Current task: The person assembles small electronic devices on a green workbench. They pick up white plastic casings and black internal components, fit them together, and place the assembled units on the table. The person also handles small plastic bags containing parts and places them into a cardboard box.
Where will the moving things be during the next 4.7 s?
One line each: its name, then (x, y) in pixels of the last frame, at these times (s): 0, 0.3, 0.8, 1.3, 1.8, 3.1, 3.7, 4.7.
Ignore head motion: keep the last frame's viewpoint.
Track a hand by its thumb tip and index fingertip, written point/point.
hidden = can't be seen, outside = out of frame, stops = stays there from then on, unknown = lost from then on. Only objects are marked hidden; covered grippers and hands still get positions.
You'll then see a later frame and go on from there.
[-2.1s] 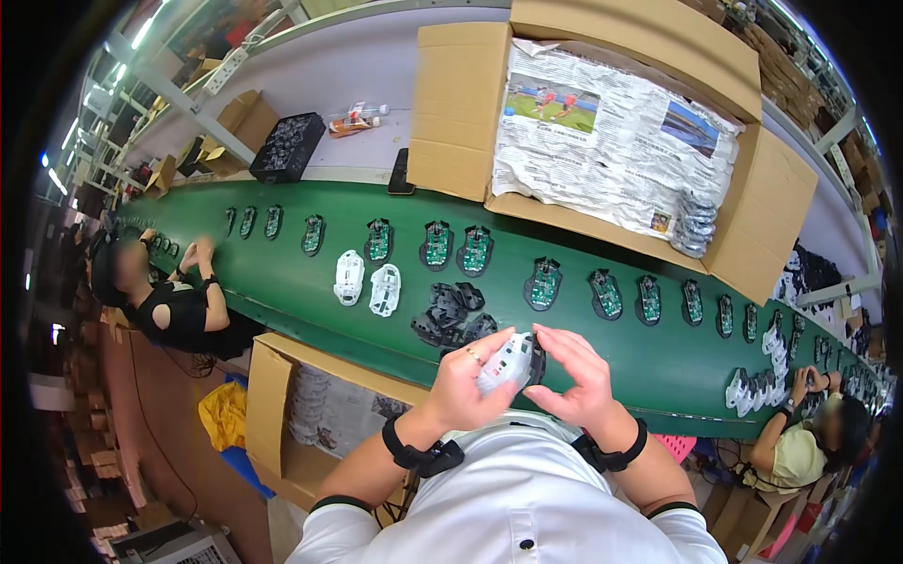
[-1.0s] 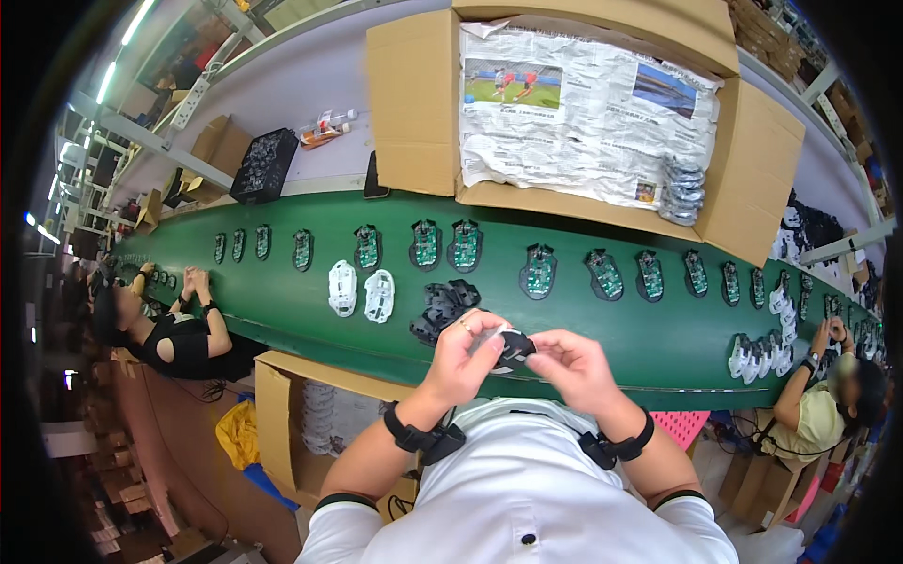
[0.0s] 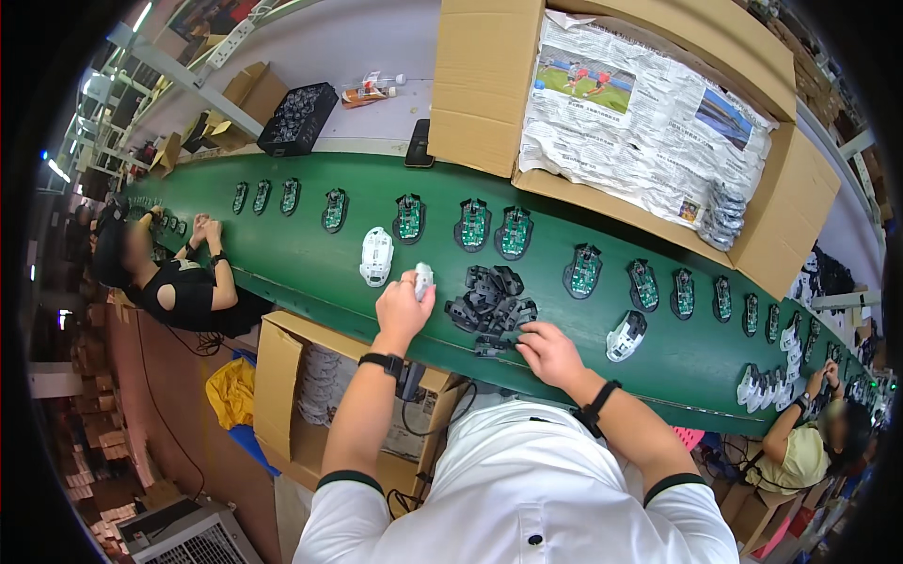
white mouse shell: (422, 279) (417, 275) (515, 364) (551, 406) (574, 401) (586, 401) (598, 347) (650, 347)
white mouse shell: (375, 257) (375, 257) (375, 257) (375, 257) (375, 257) (375, 257) (375, 257) (389, 277)
black mouse button piece: (516, 336) (555, 342) (566, 356) (555, 383) (571, 382) (567, 356) (601, 328) (644, 324)
left hand: (424, 291)/(414, 275) (428, 272)/(417, 270) (487, 319)/(507, 330) (541, 360)/(549, 347) (562, 385)/(555, 340) (537, 334)/(558, 338) (458, 288)/(445, 268) (396, 299)/(370, 275)
right hand: (524, 350)/(524, 340) (559, 348)/(565, 321) (547, 386)/(566, 330) (534, 409)/(554, 344) (532, 419)/(550, 374) (593, 360)/(566, 356) (603, 329)/(599, 321) (593, 329)/(597, 324)

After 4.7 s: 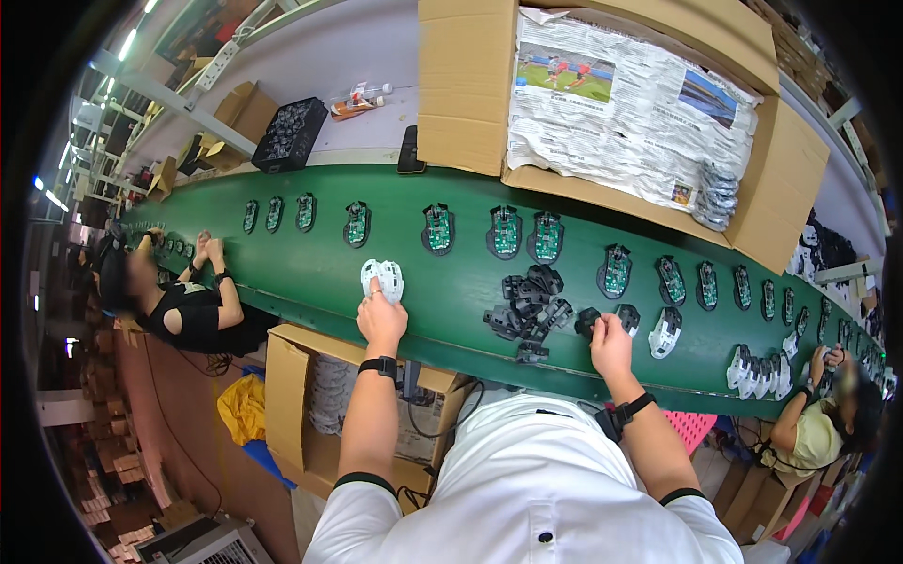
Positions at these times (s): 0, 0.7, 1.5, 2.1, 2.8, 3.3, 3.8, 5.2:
white mouse shell: (389, 282) (540, 341) (583, 379) (556, 363) (646, 333) stops
white mouse shell: (370, 276) (370, 276) (370, 276) (370, 276) (396, 267) (471, 286) (451, 319) (560, 348)
black mouse button piece: (587, 323) (590, 319) (602, 371) (562, 348) (655, 313) stops
black mouse button piece: hidden hidden hidden hidden (580, 321) (589, 328) (597, 335) (576, 349)
left hand: (399, 304)/(372, 282) (527, 340)/(528, 307) (587, 394)/(586, 345) (555, 328)/(552, 335) (405, 279)/(376, 265) (470, 289)/(458, 273) (460, 328)/(443, 301) (568, 346)/(565, 328)
right hand: (595, 321)/(599, 315) (578, 326)/(599, 304) (567, 393)/(567, 359) (569, 352)/(561, 347) (571, 337)/(577, 315) (584, 341)/(584, 307) (586, 355)/(596, 324) (566, 371)/(580, 330)

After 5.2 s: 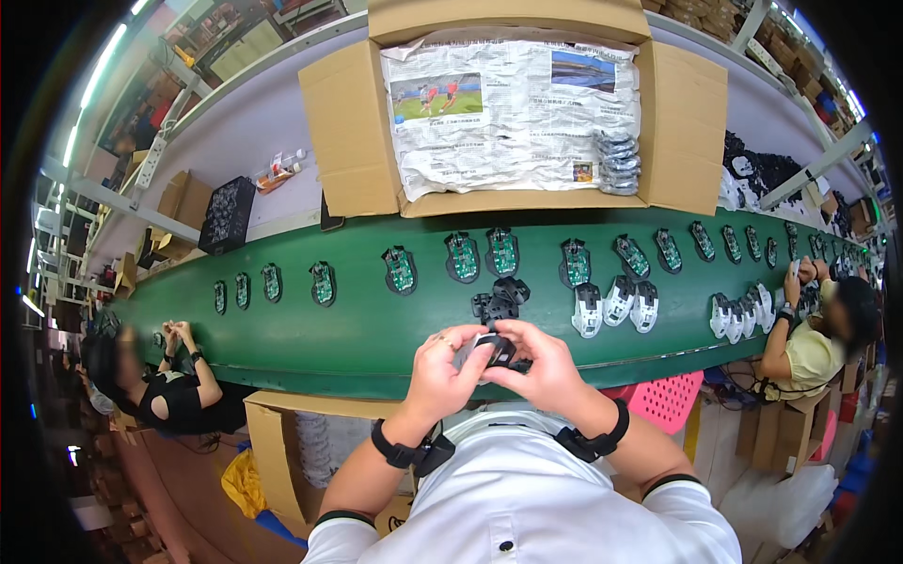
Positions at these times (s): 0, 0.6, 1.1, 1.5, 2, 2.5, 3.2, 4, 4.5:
white mouse shell: (473, 352) (564, 322) (592, 311) stops
black mouse button piece: (498, 350) (563, 305) (584, 292) stops
black mouse button piece: hidden hidden (503, 305) (429, 307) (499, 302) (514, 294) (527, 311) (529, 319) (522, 330)
black mouse button piece: hidden hidden hidden (426, 325) (459, 320) stops
pile of black plastic pieces: (501, 300) (508, 310) (451, 331) (349, 328) (376, 321) stops
left hand: (486, 349)/(482, 333) (547, 355)/(538, 302) (471, 358)/(462, 327) (347, 327)/(317, 314) (360, 447)/(353, 461) (364, 443)/(354, 452) (326, 405)/(319, 403) (349, 417)/(337, 414) (346, 445)/(319, 453)
right hand: (491, 373)/(496, 331) (573, 301)/(575, 300) (515, 323)/(497, 303) (440, 308)/(426, 293) (523, 328)/(505, 309) (534, 320)/(522, 301) (534, 326)/(536, 313) (529, 336)/(535, 323) (530, 345)/(531, 334)

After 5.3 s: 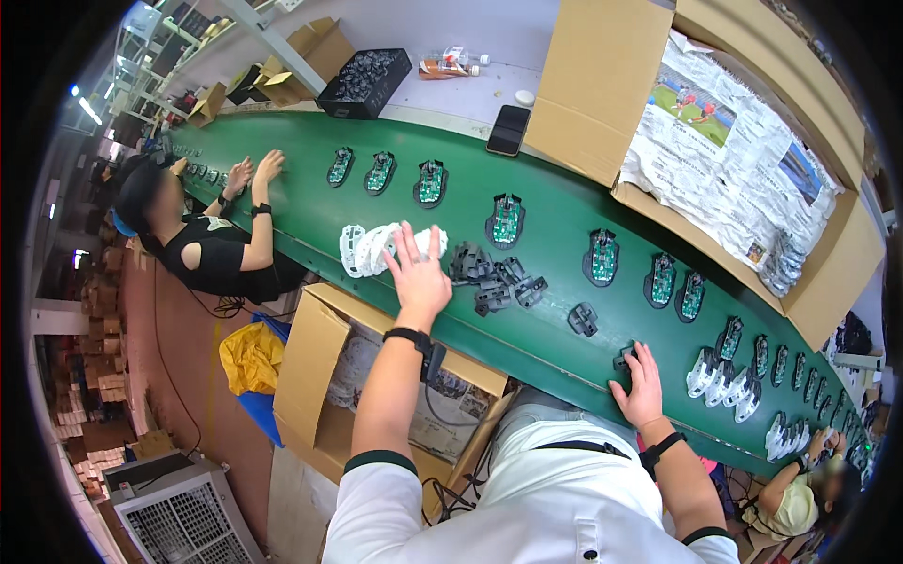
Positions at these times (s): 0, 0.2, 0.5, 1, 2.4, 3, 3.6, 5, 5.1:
white mouse shell: (427, 244) (445, 250) (432, 246) (531, 313) (636, 386) (641, 390) (637, 372) (702, 393) (702, 393)
white mouse shell: hidden hidden hidden (439, 260) (439, 260) (439, 260) (439, 260) (625, 386) (625, 394)
white mouse shell: (381, 248) (398, 259) stops
black mouse button piece: (625, 361) (624, 364) (626, 365) (638, 372) (651, 386) (654, 394) (647, 355) (711, 378) (711, 378)
black mouse button piece: (583, 319) (583, 319) (583, 319) (583, 319) (583, 319) (583, 319) (583, 319) (633, 384) (629, 385)
left hand: (441, 274)/(432, 228) (452, 275)/(428, 239) (436, 262)/(403, 242) (529, 301)/(514, 287) (639, 411)/(651, 363) (645, 403)/(660, 379) (611, 325)/(602, 308) (628, 396)/(634, 356) (632, 405)/(639, 367)
right hand: (617, 384)/(628, 358) (615, 376)/(628, 361) (617, 374)/(630, 360) (631, 381)/(646, 358) (643, 419)/(677, 374) (636, 406)/(654, 378) (662, 365)/(661, 358) (627, 417)/(659, 372) (628, 419)/(661, 377)

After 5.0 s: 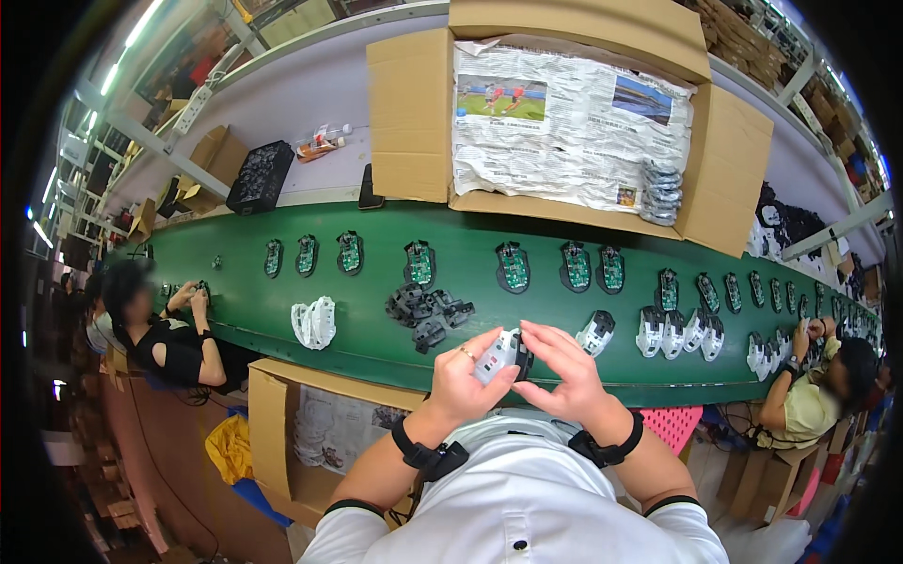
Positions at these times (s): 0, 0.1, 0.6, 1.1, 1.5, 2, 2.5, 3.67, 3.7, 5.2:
white mouse shell: (495, 358) (505, 366) (517, 371) (522, 361) (585, 336) stops
white mouse shell: (320, 321) (320, 321) (320, 321) (320, 321) (345, 313) (361, 324) (432, 334) (512, 369) (510, 367) (579, 318)
white mouse shell: hidden hidden hidden hidden hidden (331, 327) (331, 327) (331, 327) (331, 327) (360, 333)
black mouse button piece: (523, 358) (523, 361) (538, 367) (542, 337) (597, 320) stops
black mouse button piece: hidden hidden hidden hidden (474, 313) (519, 324) (519, 322) (525, 359) (522, 357) (590, 300)
left hand: (510, 368)/(501, 331) (519, 374)/(510, 339) (532, 374)/(528, 351) (502, 330)/(490, 327) (373, 333)/(350, 309) (375, 334)/(350, 312) (427, 320)/(415, 316) (515, 331)/(506, 339) (515, 329)/(505, 339) (355, 307)/(332, 318)
right hand: (518, 387)/(525, 336) (523, 389)/(530, 339) (523, 391)/(531, 351) (551, 339)/(550, 339) (495, 332)/(485, 309) (525, 333)/(527, 313) (517, 335)/(518, 304) (531, 360)/(523, 349) (530, 357)/(523, 350) (514, 338)/(509, 311)

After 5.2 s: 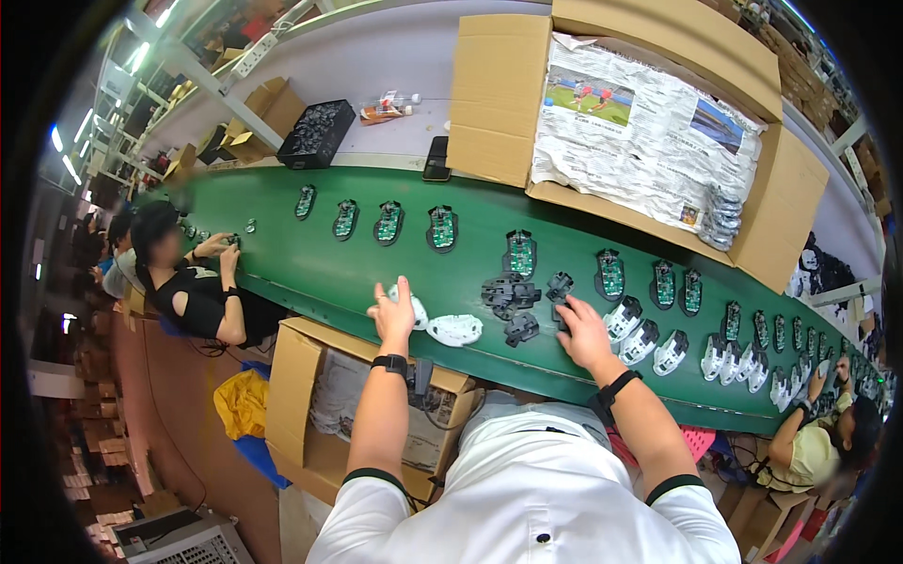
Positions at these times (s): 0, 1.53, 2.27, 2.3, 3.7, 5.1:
white mouse shell: (409, 306) (576, 367) (564, 371) (565, 370) (629, 356) (629, 356)
white mouse shell: (454, 330) (454, 330) (454, 330) (454, 330) (489, 333) (561, 379)
black mouse button piece: hidden (591, 364) (568, 363) (568, 362) hidden (642, 338)
black mouse button piece: (559, 286) (582, 290) (582, 290) (582, 290) hidden (587, 372)
left hand: (408, 279)/(379, 287) (573, 387)/(577, 350) (565, 341)/(554, 351) (566, 340)/(553, 353) (502, 364)/(494, 323) (559, 345)/(560, 321)
right hand: (563, 334)/(563, 307) (576, 389)/(592, 341) (581, 373)/(577, 361) (579, 372)/(575, 362) (589, 341)/(588, 297) (563, 404)/(568, 350)

